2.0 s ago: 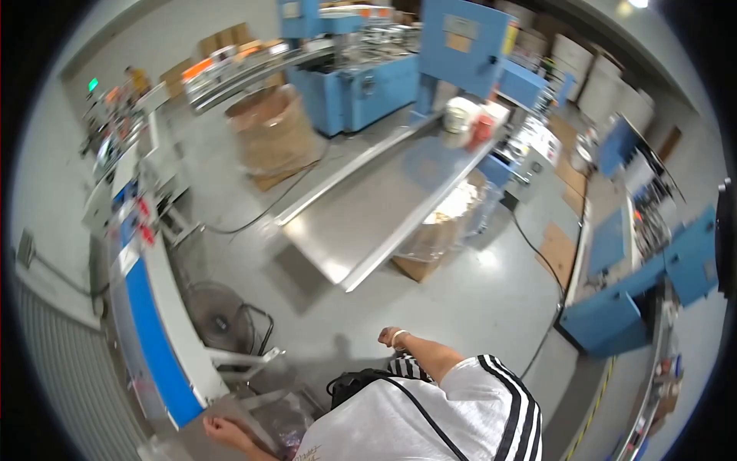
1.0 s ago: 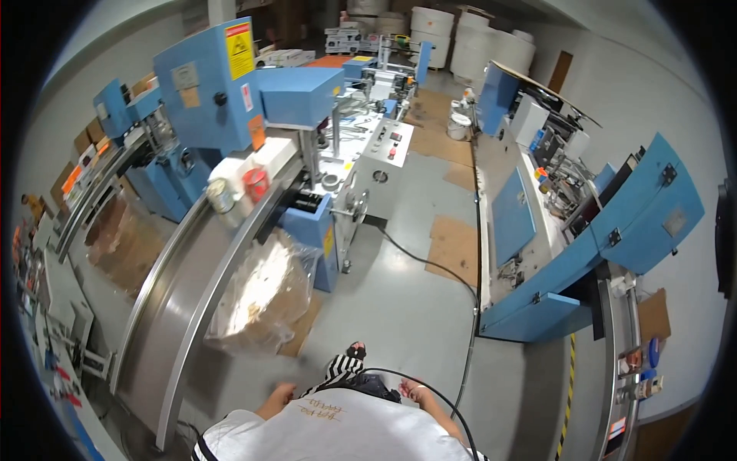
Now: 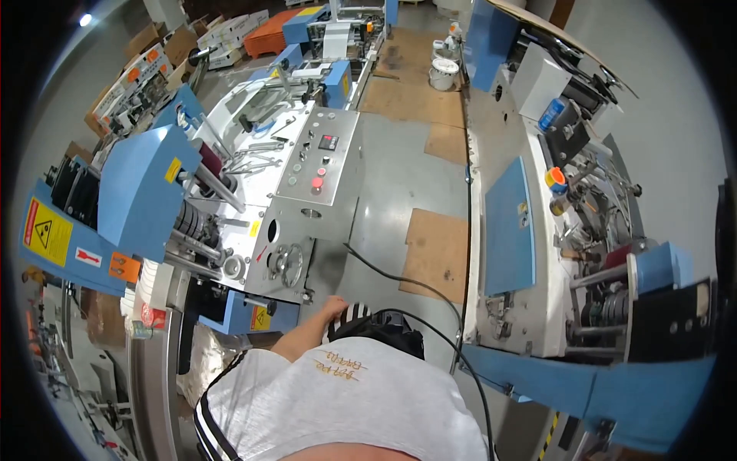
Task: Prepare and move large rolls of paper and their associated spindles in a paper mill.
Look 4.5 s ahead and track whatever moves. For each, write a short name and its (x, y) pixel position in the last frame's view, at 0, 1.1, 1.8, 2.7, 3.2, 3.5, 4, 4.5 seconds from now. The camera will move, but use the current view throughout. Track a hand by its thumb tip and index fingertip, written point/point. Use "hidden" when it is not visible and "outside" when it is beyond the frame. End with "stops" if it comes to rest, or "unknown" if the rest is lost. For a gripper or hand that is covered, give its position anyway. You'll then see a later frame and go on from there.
left hand: (346, 305)/(346, 306) (393, 133)/(392, 137) (384, 138)/(384, 140) (390, 55)/(391, 57) (389, 49)/(389, 51) (386, 27)/(386, 28) (419, 56)/(419, 58) (414, 49)/(414, 51)
right hand: (430, 368)/(430, 373) (462, 167)/(462, 170) (459, 101)/(460, 102) (451, 74)/(451, 73) (446, 59)/(446, 58) (436, 44)/(436, 44) (415, 27)/(415, 27) (403, 31)/(402, 32)

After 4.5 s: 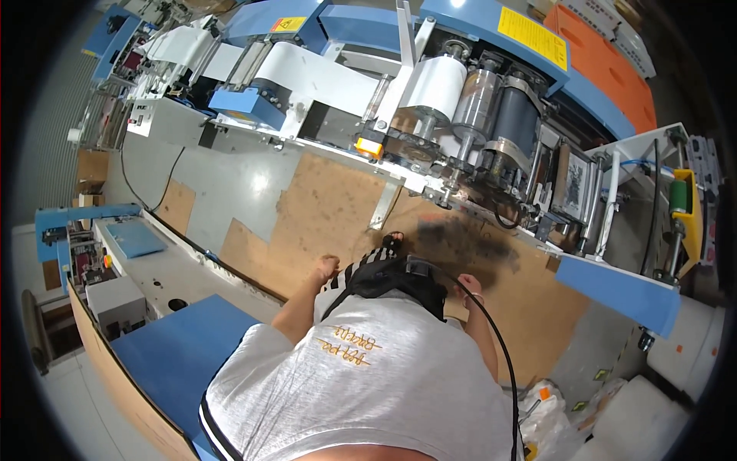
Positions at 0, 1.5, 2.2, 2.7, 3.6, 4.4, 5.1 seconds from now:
shiny metal printing roller: (477, 101) (474, 112) (479, 117) (481, 117) (488, 118) (491, 117) (477, 101)
left hand: (338, 263)/(342, 265) (344, 291)/(341, 294) (350, 308)/(347, 311) (351, 306)/(350, 310) (352, 307)/(351, 312) (356, 307)/(357, 312) (342, 292)/(344, 294)
right hand: (459, 278)/(459, 276) (500, 106)/(501, 104) (496, 92)/(499, 97) (499, 93)/(503, 98) (502, 97)/(504, 100) (503, 97)/(509, 101) (454, 162)/(454, 162)

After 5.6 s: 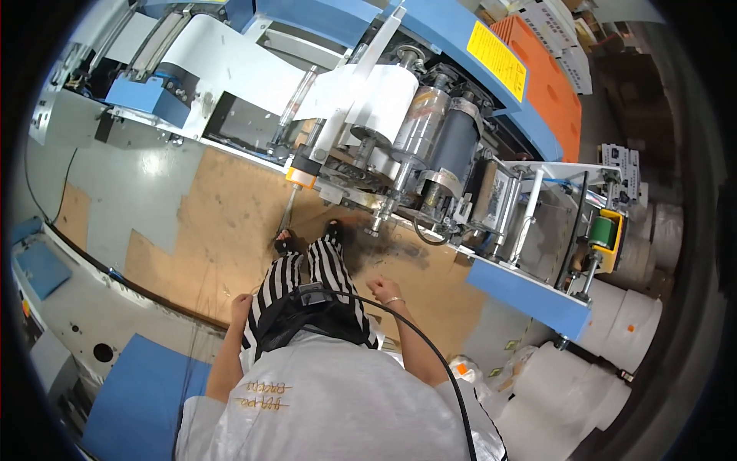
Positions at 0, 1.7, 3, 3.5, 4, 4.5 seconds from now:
left hand: (250, 297)/(250, 296) (207, 208)/(209, 212) (217, 212)/(219, 213) (237, 243)/(236, 238) (245, 221)/(240, 219) (242, 207)/(237, 208)
right hand: (371, 283)/(372, 289) (309, 266)/(310, 266) (306, 304)/(309, 300) (325, 336)/(326, 331) (305, 321)/(305, 324) (324, 303)/(325, 300)

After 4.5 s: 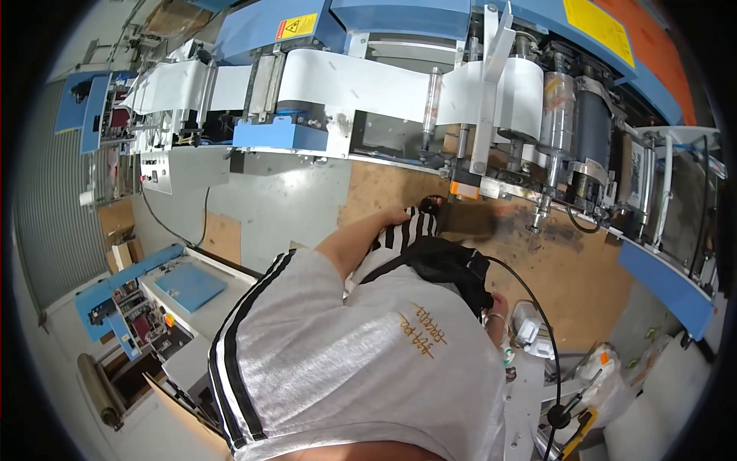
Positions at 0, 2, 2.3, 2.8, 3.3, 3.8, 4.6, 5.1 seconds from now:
left hand: (408, 220)/(403, 219) (611, 274)/(608, 271) (634, 323)/(631, 320) (672, 278)/(669, 281) (658, 284)/(658, 286) (654, 268)/(653, 266) (670, 295)/(667, 291) (656, 281)/(653, 277)
right hand: (489, 297)/(490, 294) (569, 350)/(570, 350) (564, 358)/(563, 362) (614, 366)/(614, 369) (644, 344)/(643, 344) (655, 323)/(654, 321) (664, 320)/(663, 321) (663, 310)/(662, 311)

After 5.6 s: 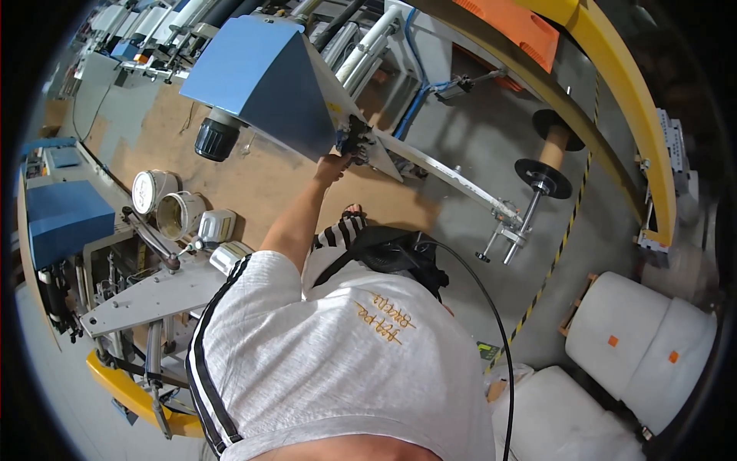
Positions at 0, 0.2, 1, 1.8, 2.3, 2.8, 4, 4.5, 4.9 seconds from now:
left hand: (348, 155)/(345, 163) (350, 157)/(348, 165) (337, 143)/(334, 142) (354, 115)/(355, 114) (351, 111)/(347, 110) (329, 103)/(326, 104) (323, 173)/(326, 170) (322, 197)/(325, 198) (310, 213)/(314, 212)
right hand: (433, 310)/(434, 309) (433, 304)/(435, 304) (438, 290)/(436, 292) (435, 287)/(434, 288) (425, 280)/(423, 278) (406, 268)/(403, 270) (443, 276)/(442, 278) (455, 247)/(455, 248) (451, 237)/(451, 235)

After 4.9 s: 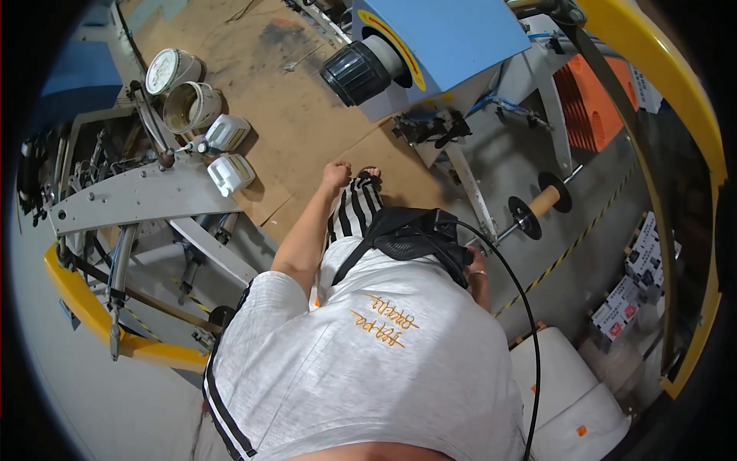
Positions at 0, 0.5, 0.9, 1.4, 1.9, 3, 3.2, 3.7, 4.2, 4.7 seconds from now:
left hand: (348, 166)/(352, 167) (359, 152)/(364, 154) (411, 120)/(411, 131) (419, 119)/(416, 122) (412, 133)/(413, 133) (465, 255)/(466, 252) (507, 277)/(504, 276) (521, 292)/(517, 291) (529, 274)/(526, 269) (565, 246)/(561, 242)
right hand: (464, 250)/(463, 248) (448, 260)/(448, 257) (426, 269)/(424, 270) (411, 279)/(412, 280) (394, 306)/(392, 306) (443, 340)/(443, 338) (450, 345)/(449, 345) (485, 345)/(484, 346) (538, 314)/(538, 314) (571, 266)/(570, 266)

